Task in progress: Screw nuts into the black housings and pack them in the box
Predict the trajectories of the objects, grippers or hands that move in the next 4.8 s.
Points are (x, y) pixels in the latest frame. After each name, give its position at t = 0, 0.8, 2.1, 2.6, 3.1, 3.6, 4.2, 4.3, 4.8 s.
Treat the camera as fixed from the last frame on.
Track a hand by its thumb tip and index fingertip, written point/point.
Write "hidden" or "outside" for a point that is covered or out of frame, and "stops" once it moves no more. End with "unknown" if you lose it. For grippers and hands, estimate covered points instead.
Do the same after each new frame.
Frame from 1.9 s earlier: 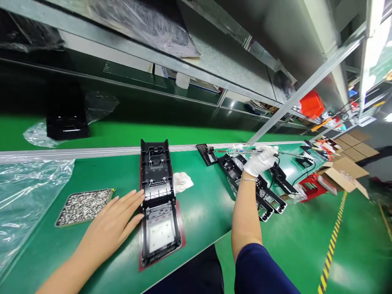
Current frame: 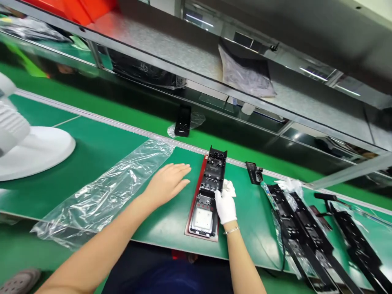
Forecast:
black plastic housing: (209, 192) (219, 198) hidden (298, 195) outside outside outside outside hidden
clear plastic bag: (107, 192) (122, 191) hidden (302, 151) (305, 253) outside outside outside hidden
left hand: (187, 181)/(190, 171) (133, 166)/(125, 170) unknown
right hand: (218, 190)/(220, 185) (228, 195)/(228, 185) unknown

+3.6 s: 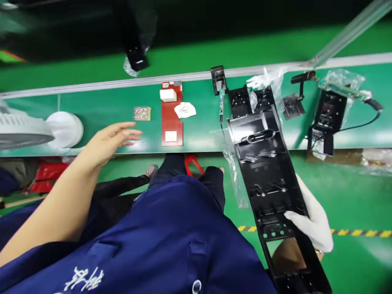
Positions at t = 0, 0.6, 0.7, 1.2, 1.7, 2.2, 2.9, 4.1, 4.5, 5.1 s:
black plastic housing: (269, 192) (279, 189) (275, 182) outside outside outside (375, 128) (370, 123) stops
clear plastic bag: (236, 171) (240, 175) (239, 174) (332, 204) outside outside (390, 94) (380, 88) stops
white work glove: (185, 109) (185, 109) (185, 109) (185, 109) (185, 109) (185, 109) (185, 109) (188, 108) (247, 130) (370, 177)
left hand: (134, 128)/(136, 124) (115, 169)/(125, 160) (113, 168)/(125, 159) (210, 171)/(210, 167) (311, 204)/(287, 194) (335, 186)/(317, 180) (325, 108)/(309, 108) (210, 95)/(200, 98) unknown
right hand: (282, 208)/(284, 175) (308, 211)/(299, 168) (308, 209)/(299, 166) outside outside outside (378, 137)/(367, 124) unknown

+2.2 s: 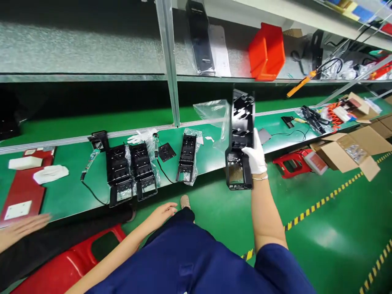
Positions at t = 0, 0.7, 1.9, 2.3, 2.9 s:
black plastic housing: (241, 137) (211, 157) (208, 154) stops
clear plastic bag: (216, 118) (212, 138) (210, 134) stops
white work glove: (51, 173) (51, 173) (52, 170) (115, 179) (198, 192)
left hand: (175, 207)/(177, 205) (183, 149)/(178, 150) (61, 157)/(52, 160) unknown
right hand: (241, 147)/(252, 129) (215, 161)/(214, 154) unknown

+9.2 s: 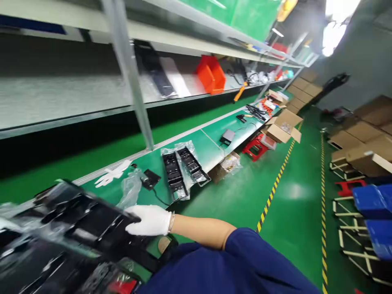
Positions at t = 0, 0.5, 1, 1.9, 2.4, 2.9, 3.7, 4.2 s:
black plastic housing: hidden hidden (251, 178) (241, 138) (239, 128) (235, 115) (237, 129) (243, 125)
black plastic housing: (101, 225) (272, 189) (298, 181) (260, 121) (247, 126) (251, 114) (244, 127) (250, 122)
right hand: (127, 232)/(123, 214) (273, 190)/(258, 174) (300, 178)/(291, 175) (261, 120)/(256, 118) (247, 123)/(243, 125) (252, 112)/(246, 111) (243, 125)/(240, 125) (254, 130)/(246, 135)

